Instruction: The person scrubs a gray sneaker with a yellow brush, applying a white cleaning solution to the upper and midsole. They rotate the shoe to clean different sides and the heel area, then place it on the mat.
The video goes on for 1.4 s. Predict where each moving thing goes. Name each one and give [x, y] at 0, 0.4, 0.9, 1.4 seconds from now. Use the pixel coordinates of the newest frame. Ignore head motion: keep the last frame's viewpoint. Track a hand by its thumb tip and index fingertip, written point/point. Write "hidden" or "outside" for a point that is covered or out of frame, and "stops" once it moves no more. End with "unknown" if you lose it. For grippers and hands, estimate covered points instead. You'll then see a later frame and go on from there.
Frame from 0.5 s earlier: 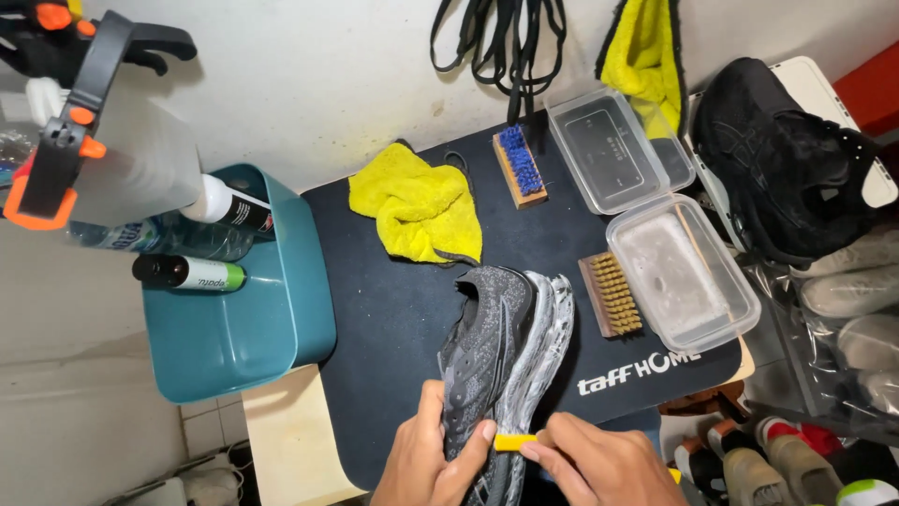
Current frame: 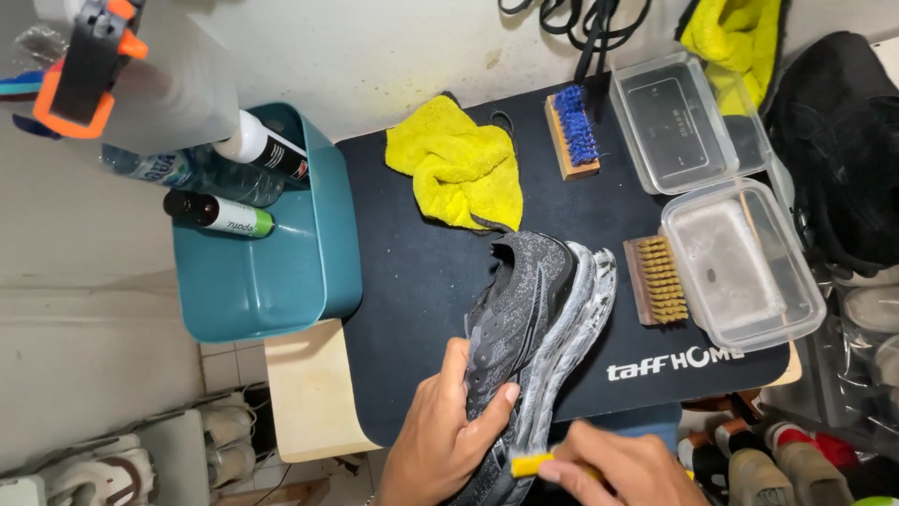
gray sneaker: [523, 368] [504, 343] [501, 331] [511, 336]
thin yellow brush: [559, 465] [613, 364] [557, 400] [575, 464]
left hand: [511, 385]/[479, 385] [502, 354]/[473, 349] [503, 338]/[478, 331] [510, 344]/[485, 339]
right hand: [545, 465]/[573, 482] [598, 363]/[601, 361] [551, 422]/[586, 439] [526, 464]/[570, 480]

